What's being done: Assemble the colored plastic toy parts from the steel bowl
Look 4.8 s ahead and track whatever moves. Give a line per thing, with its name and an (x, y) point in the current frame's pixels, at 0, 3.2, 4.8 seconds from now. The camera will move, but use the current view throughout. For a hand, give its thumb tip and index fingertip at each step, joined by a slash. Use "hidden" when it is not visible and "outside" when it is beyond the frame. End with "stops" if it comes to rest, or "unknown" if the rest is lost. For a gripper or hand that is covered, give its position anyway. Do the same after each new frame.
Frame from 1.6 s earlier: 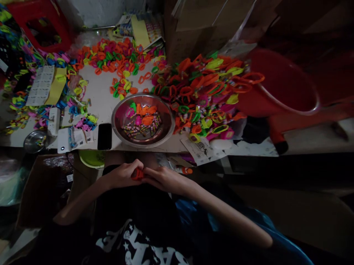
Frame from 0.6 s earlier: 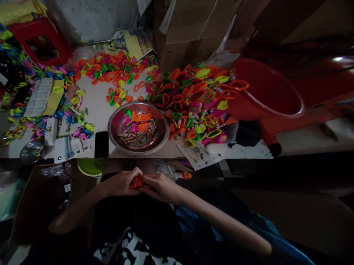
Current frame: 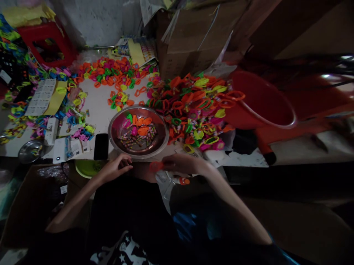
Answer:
bunch of striped bead parts: (137, 139) (146, 132) (144, 149)
left hand: (132, 167)/(131, 160) (126, 157)/(125, 154) (148, 156)/(148, 136)
right hand: (163, 168)/(164, 170) (148, 138)/(150, 136) (137, 143)/(136, 142)

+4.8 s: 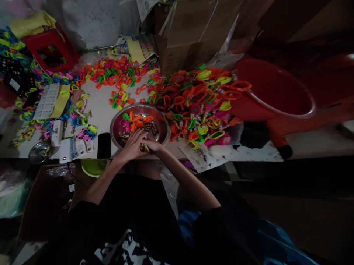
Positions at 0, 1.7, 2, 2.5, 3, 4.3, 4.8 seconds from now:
bunch of striped bead parts: (145, 147) (141, 142) (139, 137) (141, 137) (140, 137) (143, 135) (149, 132)
left hand: (149, 153)/(148, 133) (143, 148)/(142, 130) (128, 136)/(128, 133) (131, 138)/(131, 137) (140, 134)/(139, 133) (137, 135)/(135, 136) unknown

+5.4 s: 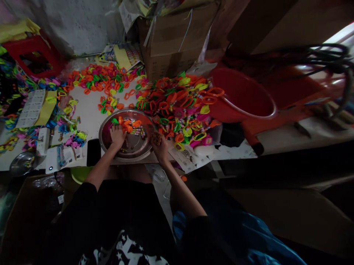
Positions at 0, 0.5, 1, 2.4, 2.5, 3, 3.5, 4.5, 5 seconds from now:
bunch of striped bead parts: (157, 139) (150, 145) (145, 157) (179, 134) (208, 109) (156, 143) (147, 150) (141, 160) (138, 164)
orange plastic toy: (127, 138) (131, 144) (129, 154) (153, 127) (168, 90) hidden hidden hidden hidden
pink plastic toy: (115, 132) (115, 132) (115, 132) hidden hidden (125, 135) (130, 152) (120, 158) (121, 158)
left hand: (126, 131)/(121, 128) (138, 144)/(134, 142) (135, 154)/(129, 152) (119, 141)/(117, 139) (117, 138)/(114, 135) (124, 139)/(124, 133) (134, 154)/(132, 143) (127, 159)/(123, 155) (128, 160)/(126, 155)
right hand: (152, 140)/(154, 133) (147, 146)/(145, 140) (147, 156)/(138, 150) (171, 137)/(167, 135) (192, 114)/(193, 112) (146, 148)/(152, 144) (136, 157)/(140, 149) (142, 157)/(133, 155) (137, 162)/(132, 157)

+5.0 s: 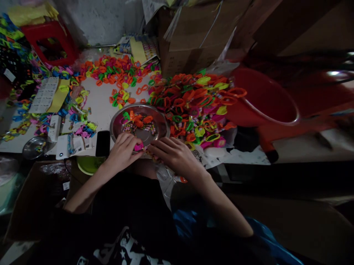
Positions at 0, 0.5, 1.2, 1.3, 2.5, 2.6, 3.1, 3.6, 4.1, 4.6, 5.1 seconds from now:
bunch of striped bead parts: (155, 155) (154, 156) (156, 155) (156, 155) (228, 100) (236, 96) (174, 131) (167, 144) (161, 150) (154, 158) (194, 122)
pink plastic toy: (138, 147) (142, 150) (141, 153) (142, 152) (192, 78) (209, 53) hidden hidden hidden hidden hidden
orange plastic toy: (138, 119) (138, 119) (138, 119) (138, 119) (138, 119) (138, 115) (150, 130) (148, 139) (150, 144) (150, 151) (175, 107)
left hand: (143, 150)/(141, 145) (142, 150)/(141, 147) (146, 155)/(143, 151) (146, 155)/(145, 151) unknown
right hand: (154, 152)/(148, 148) (152, 153)/(148, 149) (156, 155)/(149, 150) (157, 156)/(150, 152) (210, 103)/(210, 106) (219, 98)/(221, 100) (168, 133)/(167, 130) (164, 144)/(161, 138) (164, 147)/(159, 144) (157, 154)/(152, 153) (187, 124)/(187, 123)

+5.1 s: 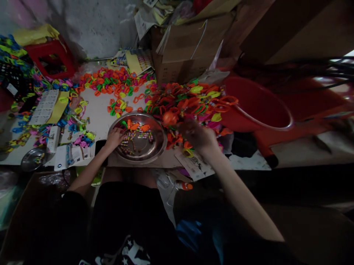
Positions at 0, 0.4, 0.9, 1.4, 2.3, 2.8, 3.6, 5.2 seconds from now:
bunch of striped bead parts: (189, 132) (187, 135) (152, 146) (150, 149) (153, 153) (150, 163) (147, 170) hidden
green plastic toy: (124, 124) (124, 124) (141, 143) (140, 152) stops
pink plastic toy: hidden hidden hidden (134, 144) (132, 158) (136, 160) (135, 165) (175, 79)
left hand: (125, 137)/(123, 132) (125, 131)/(123, 130) (136, 145)/(133, 143) (138, 148)/(134, 143) (141, 161)/(131, 159) (140, 161)/(138, 159) (141, 166)/(140, 162) (133, 151)/(134, 148)
right hand: (182, 133)/(182, 132) (179, 135)/(178, 134) (146, 149)/(146, 144) (143, 150)/(143, 145) (143, 157)/(143, 151) (151, 163)/(141, 155) (147, 169)/(142, 165) unknown

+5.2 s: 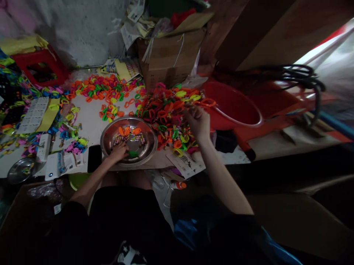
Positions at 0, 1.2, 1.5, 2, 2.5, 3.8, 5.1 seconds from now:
bunch of striped bead parts: hidden (147, 146) (142, 151) (138, 156) (139, 158) (189, 129) (149, 153)
green plastic toy: (132, 154) (124, 155) (125, 160) (121, 158) (123, 159) (180, 84) hidden
orange plastic toy: (127, 132) (127, 132) (127, 132) (127, 132) (127, 132) (127, 132) (135, 150)
left hand: (127, 155)/(128, 152) (127, 148)/(127, 149) (129, 154)/(128, 152) (129, 159)/(125, 157) (130, 159)/(127, 158) (122, 131)/(121, 131) (137, 154)/(136, 150)

